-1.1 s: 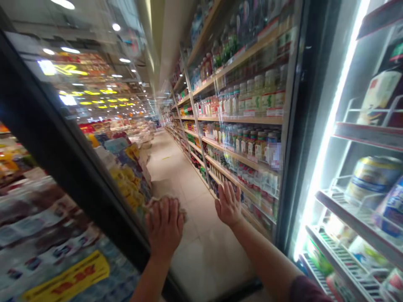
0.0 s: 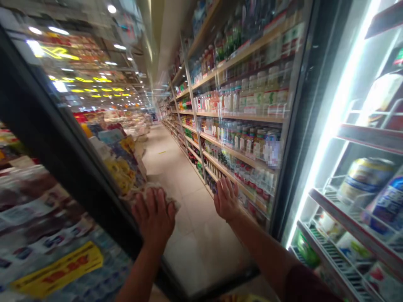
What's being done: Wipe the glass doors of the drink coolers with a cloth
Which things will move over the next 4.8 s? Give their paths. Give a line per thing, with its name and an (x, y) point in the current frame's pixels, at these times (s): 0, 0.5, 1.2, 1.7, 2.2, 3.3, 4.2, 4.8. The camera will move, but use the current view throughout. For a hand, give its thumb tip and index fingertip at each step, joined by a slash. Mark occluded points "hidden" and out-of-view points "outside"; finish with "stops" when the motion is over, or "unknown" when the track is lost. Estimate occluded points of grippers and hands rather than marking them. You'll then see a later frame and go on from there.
beige cleaning cloth: (153, 199) (141, 204) (179, 217) (196, 190) (194, 191) (234, 184) (239, 150) (226, 188)
left hand: (173, 204)/(162, 193) (164, 208)/(149, 196) (188, 219)/(184, 206) (208, 198)/(202, 179) (186, 211)/(173, 192) (174, 207)/(164, 194) (174, 205)/(168, 189) (174, 204)/(167, 190)
right hand: (216, 194)/(218, 181) (216, 196)/(219, 183) (217, 196)/(220, 183) (217, 196)/(220, 183) (193, 205)/(191, 187) (221, 189)/(231, 172) (227, 161)/(236, 142) (214, 191)/(219, 173)

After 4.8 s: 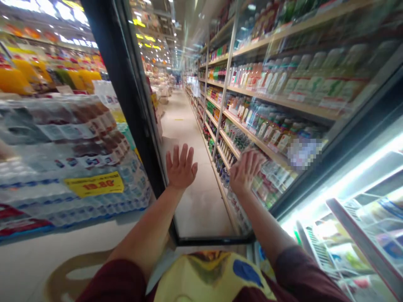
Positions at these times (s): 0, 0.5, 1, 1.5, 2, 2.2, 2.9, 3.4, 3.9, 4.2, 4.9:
beige cleaning cloth: (249, 164) (243, 165) (264, 161) (262, 162) (255, 165) (237, 157) (291, 74) (340, 38) (308, 136) (286, 140) (292, 163)
left hand: (196, 163)/(192, 149) (203, 146)/(197, 127) (214, 130)/(210, 107) (215, 129)/(210, 106) (214, 128)/(210, 107) (214, 128)/(210, 106) (212, 127)/(210, 107) stops
right hand: (236, 164)/(248, 149) (229, 167)/(236, 153) (247, 160)/(262, 146) (245, 161)/(258, 147) (240, 166)/(250, 152) (225, 164)/(224, 150) (267, 86)/(288, 54) (322, 29)/outside (306, 131)/(327, 118) (277, 134)/(301, 121) (286, 157)/(307, 149)

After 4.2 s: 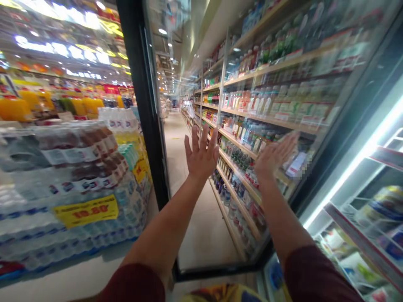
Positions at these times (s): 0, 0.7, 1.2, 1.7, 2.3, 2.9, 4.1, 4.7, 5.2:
beige cleaning cloth: (280, 153) (288, 173) (279, 98) (278, 101) (304, 152) (274, 161) (263, 177) (285, 181) (251, 165)
right hand: (271, 148)/(289, 136) (283, 168)/(299, 159) (262, 110)/(270, 89) (263, 107)/(276, 87) (300, 147)/(316, 138) (259, 165)/(269, 150) (252, 177)/(268, 167) (278, 176)/(293, 167) (238, 170)/(242, 155)

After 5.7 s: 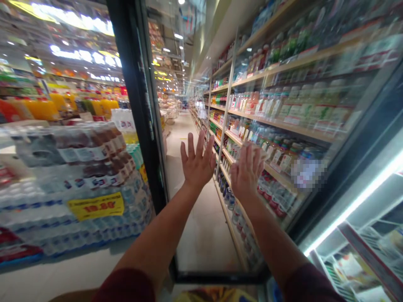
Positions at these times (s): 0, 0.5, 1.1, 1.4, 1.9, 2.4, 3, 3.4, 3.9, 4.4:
beige cleaning cloth: (249, 162) (299, 167) (290, 154) (284, 149) (317, 117) (244, 106) (269, 162) (289, 176) (226, 195) (279, 202)
right hand: (235, 165)/(245, 147) (292, 162)/(310, 149) (275, 155)/(288, 137) (270, 146)/(289, 129) (301, 114)/(320, 94) (226, 121)/(222, 94) (254, 165)/(264, 148) (276, 175)/(287, 160) (215, 200)/(211, 187) (277, 193)/(297, 184)

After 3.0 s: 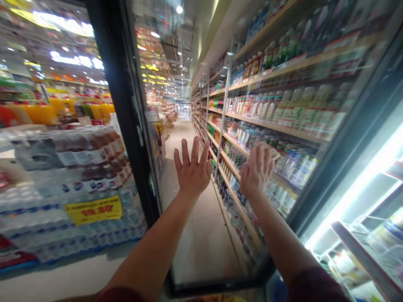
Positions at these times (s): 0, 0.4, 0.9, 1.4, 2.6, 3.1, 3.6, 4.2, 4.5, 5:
beige cleaning cloth: (261, 162) (280, 175) (221, 195) (273, 200) (244, 181) (239, 168) (294, 167) (299, 131) (249, 126) (300, 161)
right hand: (247, 165)/(255, 149) (268, 175)/(278, 160) (211, 200)/(207, 187) (271, 192)/(289, 183) (232, 187)/(232, 172) (233, 172)/(242, 155) (290, 158)/(309, 147) (289, 125)/(308, 109) (235, 132)/(244, 109) (298, 149)/(314, 138)

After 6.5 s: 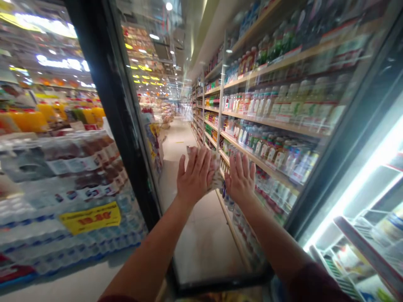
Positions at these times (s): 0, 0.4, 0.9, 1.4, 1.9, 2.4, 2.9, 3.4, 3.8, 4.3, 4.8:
beige cleaning cloth: (203, 167) (187, 184) (211, 175) (207, 172) (175, 144) (188, 141) (202, 163) (181, 194) (223, 184) (178, 198) (208, 170)
left hand: (213, 171)/(212, 153) (191, 185)/(192, 173) (223, 180)/(228, 166) (219, 175)/(218, 157) (191, 148)/(180, 125) (205, 147)/(199, 125) (212, 168)/(216, 152) (191, 192)/(190, 180) (234, 188)/(239, 173) (189, 196)/(182, 182) (222, 175)/(220, 157)
right hand: (227, 174)/(230, 157) (225, 174)/(229, 157) (231, 175)/(230, 159) (240, 178)/(248, 164) (240, 177)/(249, 164) (240, 177)/(248, 163) (241, 177)/(249, 164) (242, 179)/(248, 165) (242, 179)/(249, 166) (243, 180)/(250, 166) (242, 178)/(248, 164)

